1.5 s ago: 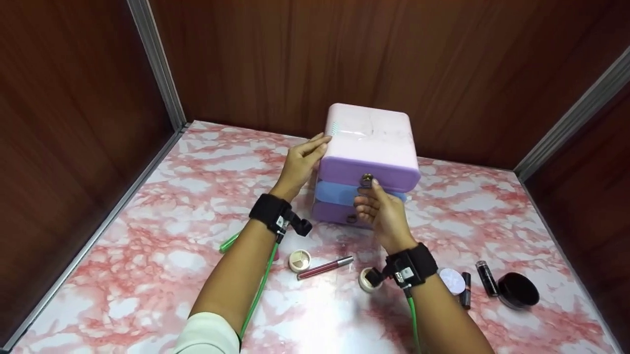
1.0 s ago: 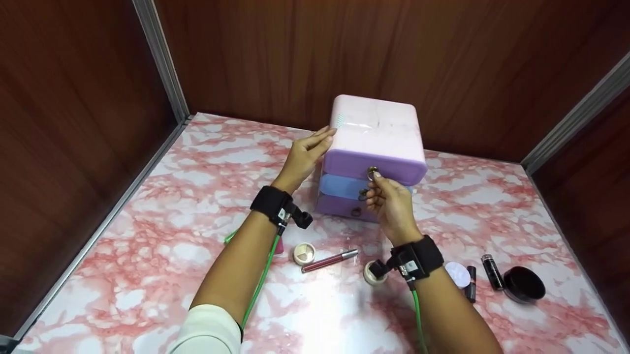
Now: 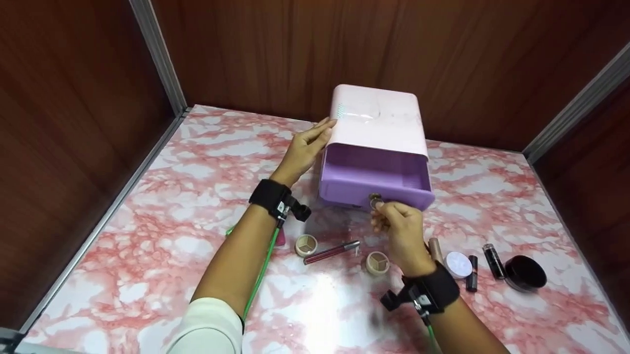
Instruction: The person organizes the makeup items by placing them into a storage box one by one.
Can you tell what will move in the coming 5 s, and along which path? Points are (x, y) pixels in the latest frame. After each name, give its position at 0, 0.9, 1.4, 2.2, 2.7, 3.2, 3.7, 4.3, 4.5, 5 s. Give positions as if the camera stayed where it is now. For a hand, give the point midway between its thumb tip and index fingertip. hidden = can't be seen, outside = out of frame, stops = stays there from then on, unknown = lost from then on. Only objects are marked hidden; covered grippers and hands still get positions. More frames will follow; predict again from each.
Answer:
black lipstick with clear top: (493, 262) (493, 262) (493, 262) (493, 262) (493, 262) (493, 262) (493, 262) (488, 256) (492, 256) (487, 216)
left hand: (338, 124) (338, 123) (337, 123) (329, 147) (331, 160) (330, 161) stops
right hand: (381, 206) (382, 232) (381, 234) (502, 238) (554, 243) (499, 252) (447, 253) (490, 250) (490, 241) (488, 196)

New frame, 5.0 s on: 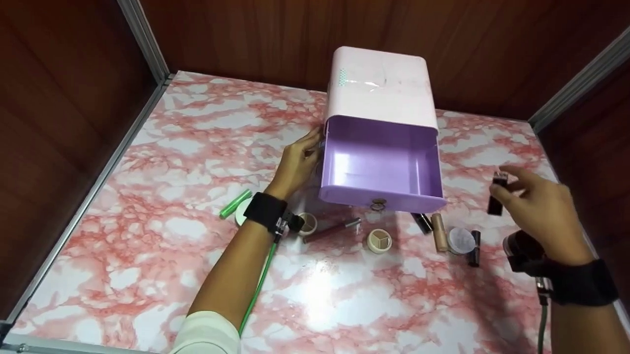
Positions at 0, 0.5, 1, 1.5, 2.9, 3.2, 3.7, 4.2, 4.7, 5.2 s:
black lipstick with clear top: (497, 194) (450, 154) (376, 160) (341, 166) (335, 171) stops
black lipstick with clear top: (422, 222) (422, 222) (422, 222) (422, 222) (422, 222) (422, 222) (422, 222) (422, 222) (418, 225) (454, 210)
right hand: (499, 172) (451, 133) (376, 140) (342, 146) (370, 153) (407, 150) (464, 159) (428, 203) (415, 206) (452, 193)

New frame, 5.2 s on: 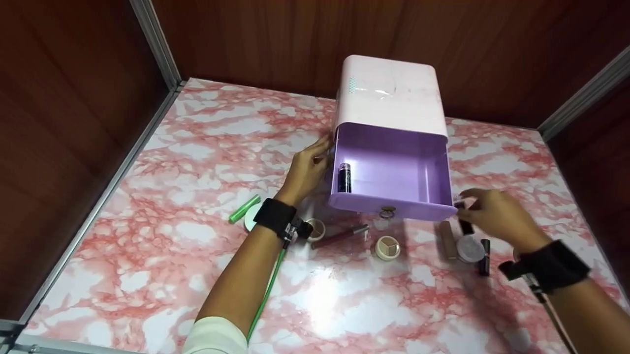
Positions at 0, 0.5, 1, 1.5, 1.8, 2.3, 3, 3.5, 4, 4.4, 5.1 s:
black lipstick with clear top: (464, 218) (483, 164) (408, 154) (370, 173) (362, 174) (359, 180) stops
slim black lipstick with gold band: (484, 258) (484, 258) (484, 258) (484, 258) (484, 258) (484, 258) (484, 258) (484, 258) (484, 258) (489, 263) (500, 254)
right hand: (461, 201) (483, 145) (410, 138) (372, 156) (365, 162) (364, 172) (394, 160) (486, 166) (497, 219) (487, 237) (492, 231)

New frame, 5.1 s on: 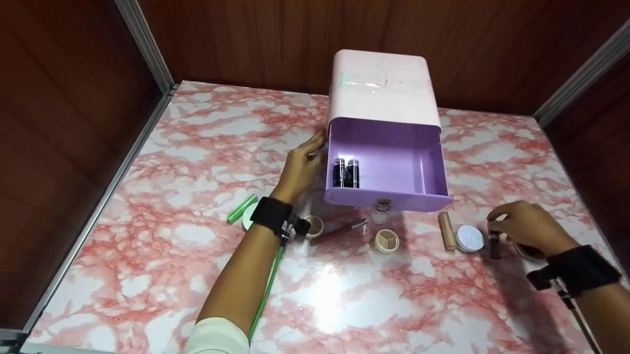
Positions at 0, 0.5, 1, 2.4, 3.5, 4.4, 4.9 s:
slim black lipstick with gold band: (494, 242) (508, 204) (489, 166) (375, 171) (365, 173) stops
right hand: (489, 220) (506, 180) (492, 141) (380, 154) (374, 160) (433, 152) (486, 157)

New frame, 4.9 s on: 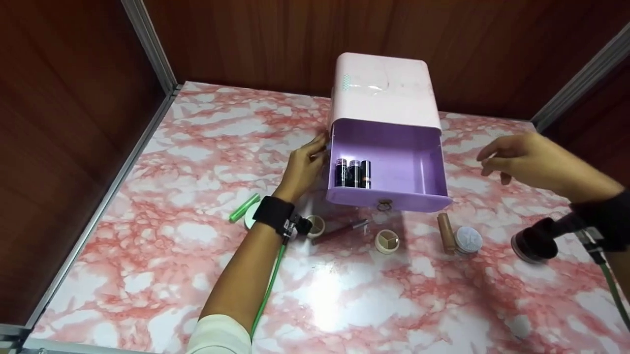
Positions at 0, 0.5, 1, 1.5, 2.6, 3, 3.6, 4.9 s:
tan concealer stick: (446, 232) (446, 232) (447, 233) (445, 232) (492, 174) (460, 154) (388, 168) (377, 173)
right hand: (485, 159) (478, 193) (450, 212) (443, 221) (490, 157) (462, 134) (395, 149) (378, 168)

